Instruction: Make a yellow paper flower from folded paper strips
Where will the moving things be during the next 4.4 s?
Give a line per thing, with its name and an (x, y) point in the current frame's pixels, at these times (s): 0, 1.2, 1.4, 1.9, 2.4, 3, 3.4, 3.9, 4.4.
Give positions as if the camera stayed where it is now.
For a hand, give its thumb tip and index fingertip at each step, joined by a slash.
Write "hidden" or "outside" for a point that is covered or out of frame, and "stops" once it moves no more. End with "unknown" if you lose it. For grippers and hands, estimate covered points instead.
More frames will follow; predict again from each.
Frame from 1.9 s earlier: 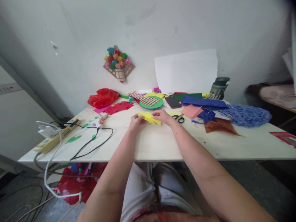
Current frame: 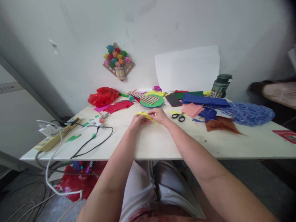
folded yellow paper strip: (148, 117) (149, 117) (149, 116) (149, 116) (147, 115) (147, 112) (151, 108) stops
folded yellow paper strip: hidden hidden hidden hidden hidden hidden (137, 118) (137, 117) (137, 110)
left hand: (147, 116)/(149, 116) (146, 115)/(147, 113) (145, 115)/(147, 111) (148, 116)/(147, 115) (147, 115)/(145, 114) (146, 113)/(145, 115) (133, 113)/(132, 115) (139, 118)/(135, 120) (138, 111)/(133, 109)
right hand: (149, 116)/(147, 115) (151, 117)/(151, 116) (151, 115)/(151, 115) (151, 116)/(151, 116) (148, 116)/(150, 117) (147, 114)/(149, 116) (150, 110)/(154, 113) stops

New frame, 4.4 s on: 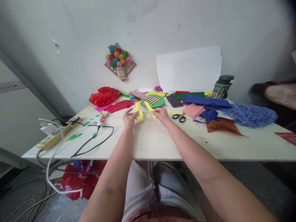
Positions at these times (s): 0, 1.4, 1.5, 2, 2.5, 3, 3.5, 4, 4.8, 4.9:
folded yellow paper strip: (137, 110) (146, 112) (146, 112) (147, 112) stops
left hand: (138, 111)/(134, 109) (146, 113)/(146, 113) (146, 113)/(146, 113) (146, 114)/(147, 114) (148, 117)/(148, 116) (149, 118)/(149, 117) (146, 113)/(146, 114) stops
right hand: (151, 112)/(153, 114) (147, 116)/(149, 116) (147, 116)/(148, 115) (147, 117)/(148, 116) (148, 120)/(145, 114) (150, 121)/(144, 114) (150, 112)/(150, 116) (151, 114)/(152, 117) (149, 112)/(151, 117) (148, 112)/(151, 117)

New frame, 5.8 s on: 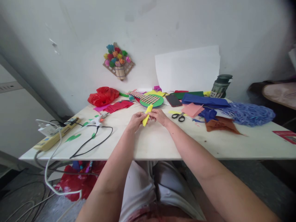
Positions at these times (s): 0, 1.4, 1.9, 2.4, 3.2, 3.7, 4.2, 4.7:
folded yellow paper strip: (148, 115) (147, 118) (132, 111) (133, 111) (135, 112) stops
folded yellow paper strip: (148, 115) (147, 118) (132, 111) (133, 111) (135, 112) stops
left hand: (148, 115)/(145, 117) (150, 118)/(148, 120) (132, 110)/(132, 112) (133, 110)/(133, 112) (135, 111)/(135, 113) (136, 111)/(136, 113) (138, 111)/(138, 113) (137, 111)/(138, 111)
right hand: (149, 113)/(150, 117) (150, 108)/(152, 116) (149, 114)/(146, 114) (142, 118)/(143, 118) (142, 116)/(143, 117) (140, 116)/(140, 111) (140, 116)/(141, 117) (142, 113)/(144, 114)

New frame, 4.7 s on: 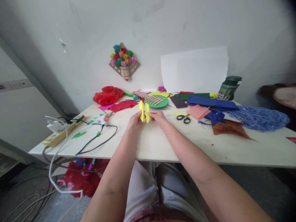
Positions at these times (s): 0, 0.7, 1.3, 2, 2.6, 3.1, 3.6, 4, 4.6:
folded yellow paper strip: (142, 111) (144, 111) (144, 111) (145, 112) (145, 112) (146, 113) stops
folded yellow paper strip: (142, 111) (143, 111) (143, 111) (144, 112) (145, 112) (145, 113) (146, 113) stops
left hand: (142, 111)/(143, 111) (142, 111)/(144, 111) (142, 111)/(146, 111) (144, 112)/(145, 111) (145, 112)/(146, 112) (145, 113)/(146, 113) (145, 114)/(147, 113) stops

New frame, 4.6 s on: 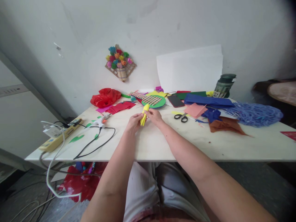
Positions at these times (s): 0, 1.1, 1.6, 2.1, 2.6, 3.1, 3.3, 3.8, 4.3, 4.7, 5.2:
folded yellow paper strip: (145, 114) (147, 112) (150, 114) (156, 109) (163, 103) (175, 105) (174, 105) (180, 105) (184, 106) (183, 106) (179, 104)
folded yellow paper strip: (145, 114) (147, 112) (150, 114) (156, 109) (163, 103) (175, 105) (174, 105) (180, 105) (184, 106) (183, 106) (179, 104)
folded yellow paper strip: (145, 114) (147, 112) (150, 114) (156, 109) (163, 103) (175, 105) (174, 105) (180, 105) (184, 106) (183, 106) (179, 104)
bundle of lavender-blue yarn: (256, 114) (256, 114) (256, 114) (256, 114) (256, 114) (256, 114) (256, 114) (256, 114) (256, 114) (256, 114) (255, 94)
crumpled dark blue paper scrap: (213, 114) (213, 114) (213, 114) (213, 114) (213, 114) (213, 114) (212, 113) (210, 109) (206, 108) (202, 108) (202, 108)
brown crepe paper piece: (226, 125) (226, 125) (226, 125) (226, 125) (226, 125) (226, 125) (226, 125) (224, 115) (223, 108) (221, 117) (221, 117)
left hand: (144, 115)/(144, 115) (148, 113)/(146, 116) (151, 113)/(150, 114) (157, 108)/(156, 111) (162, 105)/(160, 109) (174, 106)/(172, 109) (173, 105)/(171, 109) (180, 106)/(178, 109) (185, 106)/(184, 108) (184, 106)/(183, 108) (179, 104)/(178, 106)
right hand: (145, 111)/(146, 115) (146, 111)/(149, 115) (149, 109)/(154, 114) (156, 105)/(157, 107) (162, 100)/(165, 105) (181, 98)/(179, 102) (201, 106)/(203, 100) (198, 110)/(204, 104) (196, 107)/(200, 101) (217, 102)/(218, 95) (264, 96)/(270, 92)

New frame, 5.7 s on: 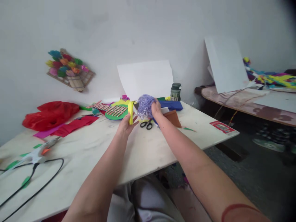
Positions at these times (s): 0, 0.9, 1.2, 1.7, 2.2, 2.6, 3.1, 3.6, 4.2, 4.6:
folded yellow paper strip: (130, 113) (108, 120) (118, 121) (116, 122) (123, 123) (118, 121) (118, 121) (108, 116) (110, 125) (110, 125)
folded yellow paper strip: (130, 113) (108, 120) (118, 121) (116, 122) (123, 123) (118, 121) (118, 121) (108, 116) (110, 125) (110, 125)
folded yellow paper strip: (130, 113) (108, 120) (118, 121) (116, 122) (123, 123) (118, 121) (118, 121) (108, 116) (110, 125) (110, 125)
bundle of lavender-blue yarn: (146, 106) (140, 119) (138, 123) (142, 122) (140, 123) (141, 123) (140, 123) (135, 125) (142, 124) (142, 124)
left hand: (131, 112)/(132, 112) (108, 121)/(110, 121) (117, 122)/(119, 123) (116, 122)/(117, 125) (123, 123)/(125, 123) (118, 121)/(118, 124) (118, 121)/(119, 124) (108, 117)/(111, 115) (108, 126)/(110, 125) (108, 127)/(109, 123)

